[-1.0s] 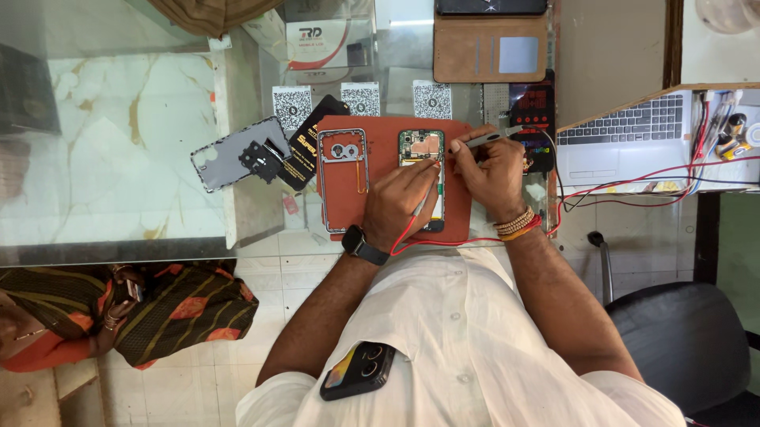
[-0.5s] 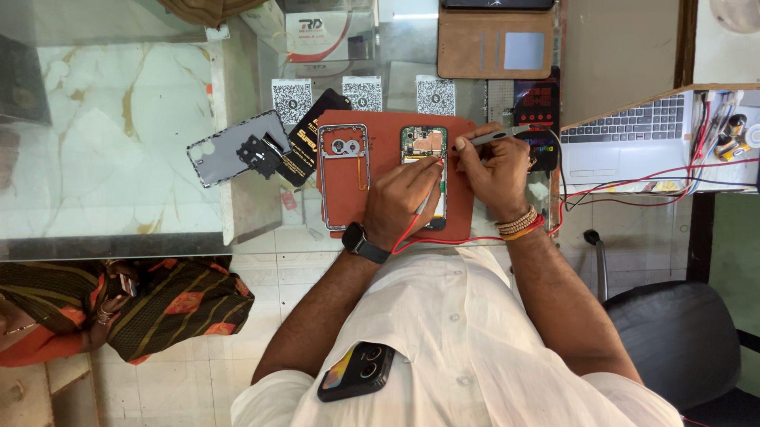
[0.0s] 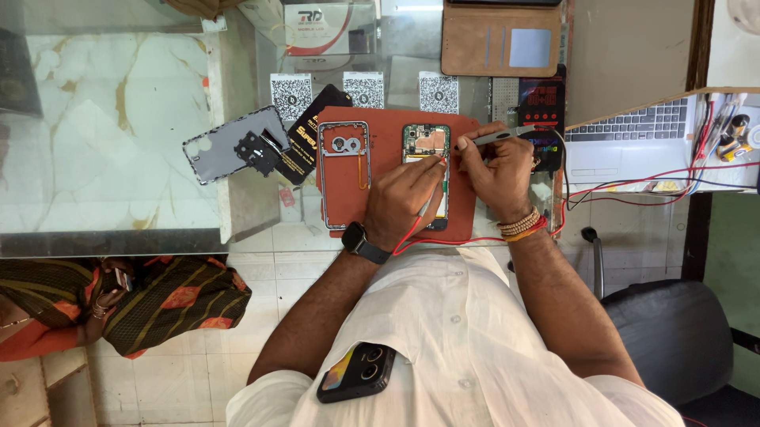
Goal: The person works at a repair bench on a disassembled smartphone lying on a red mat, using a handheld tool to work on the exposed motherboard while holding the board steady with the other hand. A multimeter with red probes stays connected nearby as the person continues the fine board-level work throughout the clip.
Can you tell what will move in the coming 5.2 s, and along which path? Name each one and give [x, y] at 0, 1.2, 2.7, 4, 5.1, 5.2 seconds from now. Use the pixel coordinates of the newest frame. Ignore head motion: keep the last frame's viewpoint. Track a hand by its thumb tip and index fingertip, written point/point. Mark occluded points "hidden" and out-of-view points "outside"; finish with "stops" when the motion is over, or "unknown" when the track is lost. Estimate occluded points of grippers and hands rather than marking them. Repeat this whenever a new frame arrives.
grey test probe with black lead: [494, 136] [496, 132] [496, 135] [509, 127] stops
grey test probe with red lead: [427, 202] [434, 200] [429, 213] [443, 191] stops
left hand: [438, 180]/[442, 163] [438, 178]/[442, 160] [439, 182]/[437, 176] [453, 173]/[456, 156] stops
right hand: [462, 138]/[463, 147] [463, 135]/[465, 145] [454, 130]/[462, 130] [476, 130]/[477, 145] [475, 128]/[478, 139] [475, 127]/[479, 136]

